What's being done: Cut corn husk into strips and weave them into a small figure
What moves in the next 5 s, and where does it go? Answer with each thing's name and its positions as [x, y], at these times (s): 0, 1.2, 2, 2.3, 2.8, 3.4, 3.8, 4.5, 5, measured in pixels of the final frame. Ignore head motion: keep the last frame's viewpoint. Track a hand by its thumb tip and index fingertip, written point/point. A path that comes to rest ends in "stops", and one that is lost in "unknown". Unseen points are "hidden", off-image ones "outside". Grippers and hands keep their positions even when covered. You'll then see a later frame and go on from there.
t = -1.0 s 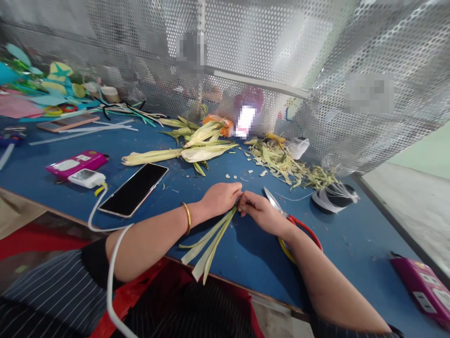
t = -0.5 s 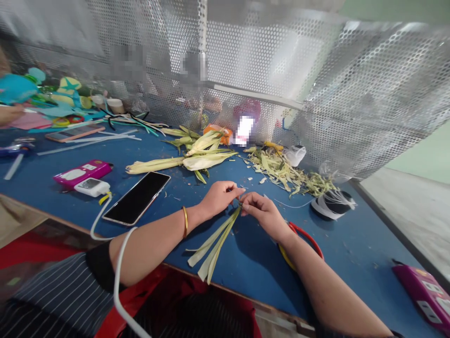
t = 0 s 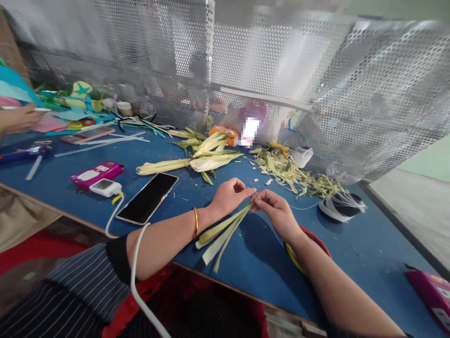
bundle of corn husk strips: [233, 223] [231, 220] [227, 220] [227, 220] [227, 218] [229, 209] [230, 208] [228, 197] [225, 187]
red and yellow handled scissors: [297, 235] [297, 235] [297, 235] [297, 235] [297, 235] [297, 235] [297, 235] [290, 230] [288, 226]
left hand: [256, 190]/[246, 194] [256, 215]/[259, 218] [255, 213]/[255, 216] [255, 212]/[253, 214] [258, 202]/[250, 206] [255, 192]/[251, 198] [257, 197]/[255, 199] [253, 186]/[248, 189] [248, 179]/[243, 183]
right hand: [254, 199]/[255, 204] [256, 203]/[259, 205] [253, 200]/[256, 206] [255, 199]/[255, 204] [260, 198]/[260, 204] [260, 193]/[264, 188] [257, 200]/[257, 208] [295, 228]/[295, 223] [288, 238]/[286, 220]

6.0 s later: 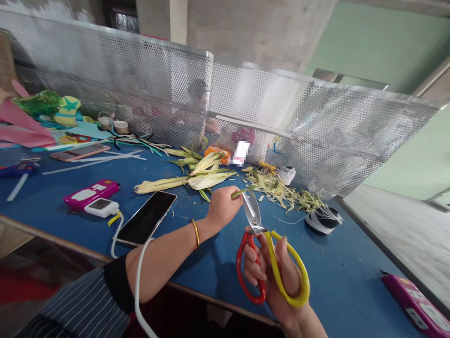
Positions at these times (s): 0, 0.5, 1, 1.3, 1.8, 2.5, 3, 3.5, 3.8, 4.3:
bundle of corn husk strips: [234, 196] [236, 197] [226, 219] [226, 225] [230, 228] [233, 237] stops
red and yellow handled scissors: [260, 239] [262, 237] [270, 233] stops
left hand: [240, 197]/[240, 203] [242, 198]/[240, 205] [251, 196]/[244, 199] [253, 200]/[241, 205] [253, 198]/[246, 211] [253, 208]/[252, 215] [247, 206]/[247, 211] [250, 209]/[249, 216] [253, 205]/[252, 216] [251, 214]/[251, 219]
right hand: [280, 233]/[249, 233] [272, 229]/[247, 229] [271, 227]/[271, 229] [247, 202]/[254, 216] [266, 197]/[268, 197] [253, 206]/[250, 208] [251, 210]/[251, 215] [252, 207]/[253, 214] [255, 204]/[255, 212] [251, 206]/[251, 210]

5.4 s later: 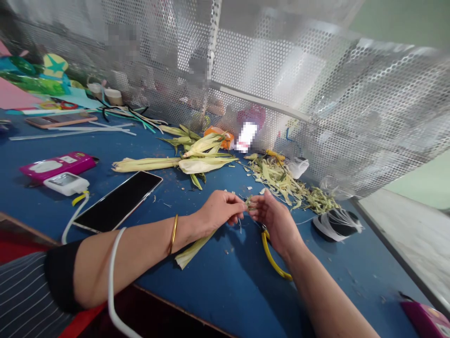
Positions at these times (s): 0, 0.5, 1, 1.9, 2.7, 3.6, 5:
bundle of corn husk strips: [217, 228] [218, 229] [244, 201] [264, 206] [250, 204] [235, 201] [245, 218]
left hand: [247, 207]/[245, 214] [247, 205]/[245, 212] [253, 207]/[247, 212] [249, 214]/[255, 214] [256, 215]/[256, 222] [242, 193]/[246, 197] [249, 227]/[252, 234]
right hand: [259, 191]/[250, 201] [252, 196]/[248, 203] [281, 184]/[270, 189] [250, 201]/[250, 212] [251, 198]/[257, 211] [244, 215]/[239, 216] [245, 208]/[251, 212]

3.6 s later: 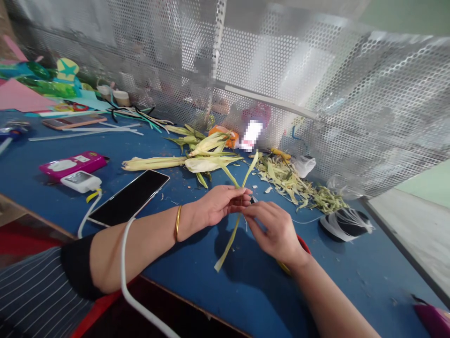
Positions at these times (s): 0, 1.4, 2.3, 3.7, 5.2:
bundle of corn husk strips: [240, 199] [251, 216] [254, 208] [249, 214] [243, 205]
left hand: [248, 191]/[252, 195] [255, 225]/[258, 232] [254, 205]/[257, 213] [257, 227]/[264, 227] [250, 200]/[253, 199]
right hand: [250, 212]/[245, 214] [251, 206]/[257, 210] [256, 208]/[251, 212] [250, 205]/[249, 206] [253, 212]/[255, 221]

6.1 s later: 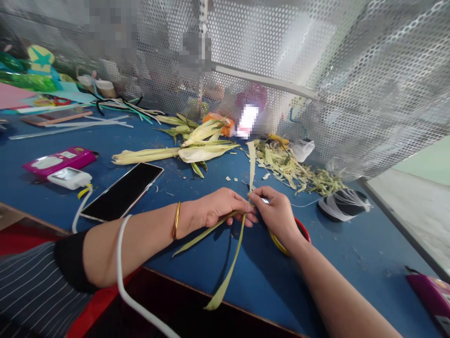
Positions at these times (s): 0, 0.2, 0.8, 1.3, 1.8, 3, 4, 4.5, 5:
bundle of corn husk strips: [246, 208] [242, 194] [238, 190] [238, 190] [240, 189] [239, 194] [238, 195] [252, 192] [252, 193]
left hand: [257, 210]/[256, 215] [252, 191]/[252, 196] [247, 184]/[247, 190] [248, 185]/[249, 190] [247, 182]/[251, 186] [250, 187]/[251, 191] [246, 187]/[252, 189] [257, 188]/[257, 198] [252, 189]/[257, 198]
right hand: [252, 192]/[253, 200] [248, 194]/[255, 209] [259, 194]/[260, 207] [259, 202]/[255, 210] [255, 204]/[252, 215] [245, 211]/[237, 214] [239, 210]/[229, 207] [260, 187]/[259, 197] [249, 191]/[259, 205]

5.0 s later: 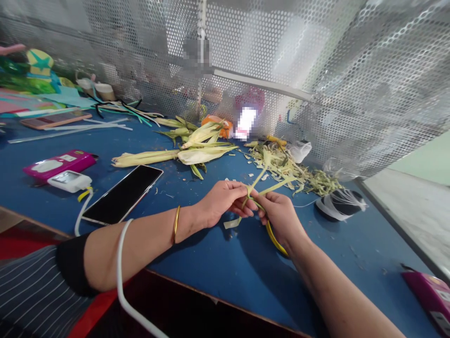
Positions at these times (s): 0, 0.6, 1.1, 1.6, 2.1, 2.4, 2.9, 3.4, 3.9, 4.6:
bundle of corn husk strips: [251, 193] [246, 192] [255, 200] [253, 202] [247, 195] [251, 196] [250, 196] [251, 193] [253, 197] [256, 198]
left hand: [251, 190]/[256, 199] [243, 181]/[249, 189] [264, 198]/[256, 212] [253, 207]/[254, 218] [247, 191]/[251, 198] [248, 199]/[253, 206] [249, 197]/[253, 205] [251, 193]/[257, 199] [249, 193]/[254, 204] [256, 200]/[258, 209]
right hand: [248, 192]/[258, 206] [255, 201]/[247, 195] [259, 192]/[260, 207] [251, 192]/[255, 205] [262, 197]/[257, 196] [300, 176]/[289, 173] [281, 181]/[276, 187] [261, 196]/[261, 204] [260, 198]/[260, 206] [258, 195]/[256, 198]

